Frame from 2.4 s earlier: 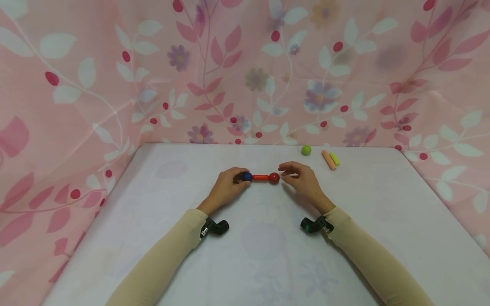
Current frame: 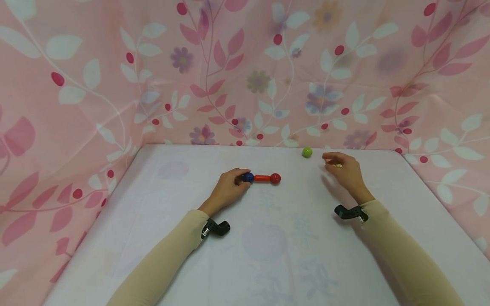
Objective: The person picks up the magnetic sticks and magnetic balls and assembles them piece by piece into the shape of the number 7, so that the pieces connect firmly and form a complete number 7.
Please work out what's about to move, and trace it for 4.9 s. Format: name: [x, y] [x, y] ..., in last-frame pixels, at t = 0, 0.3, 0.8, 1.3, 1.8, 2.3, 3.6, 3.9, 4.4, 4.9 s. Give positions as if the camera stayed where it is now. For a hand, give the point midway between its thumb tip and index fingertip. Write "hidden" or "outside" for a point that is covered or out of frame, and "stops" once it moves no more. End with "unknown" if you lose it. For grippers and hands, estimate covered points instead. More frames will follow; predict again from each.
long peach magnetic stick: [329, 161] [329, 161] [329, 161] [329, 161] [329, 161] [327, 162] [322, 159] [320, 163] [318, 167] [316, 170]
right hand: [324, 160] [326, 159] [330, 157] [330, 160] [328, 162] [326, 161] [322, 159] [320, 162] [317, 165] [315, 169]

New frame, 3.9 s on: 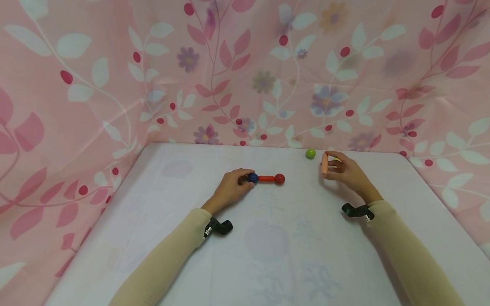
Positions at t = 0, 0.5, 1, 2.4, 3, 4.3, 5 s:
long peach magnetic stick: [325, 165] [322, 168] [320, 171] [310, 178] [304, 183] [298, 187] [289, 192]
right hand: [324, 163] [320, 167] [319, 170] [310, 179] [304, 183] [297, 188] [288, 194]

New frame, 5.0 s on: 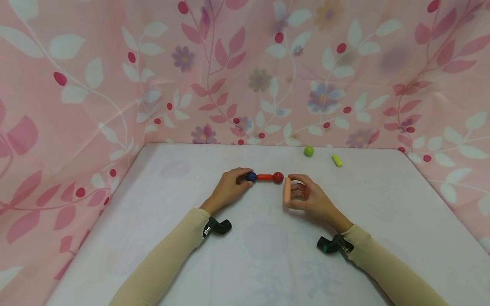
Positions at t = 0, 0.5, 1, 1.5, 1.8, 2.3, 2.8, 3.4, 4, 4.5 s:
long peach magnetic stick: [287, 190] [283, 194] [281, 195] stops

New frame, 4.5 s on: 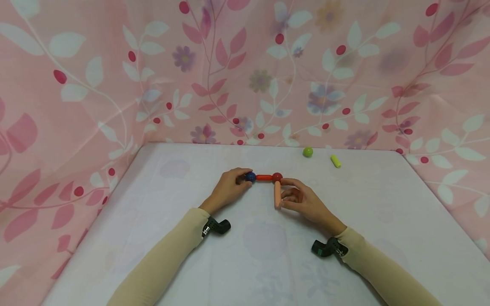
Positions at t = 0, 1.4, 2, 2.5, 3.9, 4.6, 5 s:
left hand: [250, 178] [261, 178] [263, 175] [273, 190] [279, 192] [278, 188] [278, 187]
right hand: [279, 193] [293, 189] [295, 188] stops

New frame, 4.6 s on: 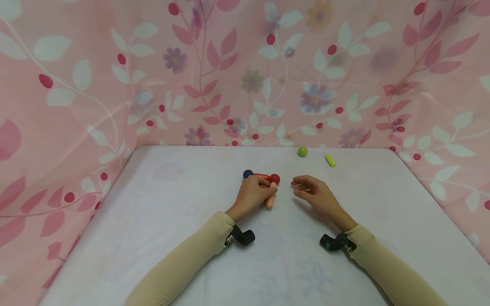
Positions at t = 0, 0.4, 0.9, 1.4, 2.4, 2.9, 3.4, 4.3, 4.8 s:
right hand: [292, 187] [292, 187] [292, 187] [292, 187] [296, 184] [306, 175] [323, 163] [331, 161] [329, 160]

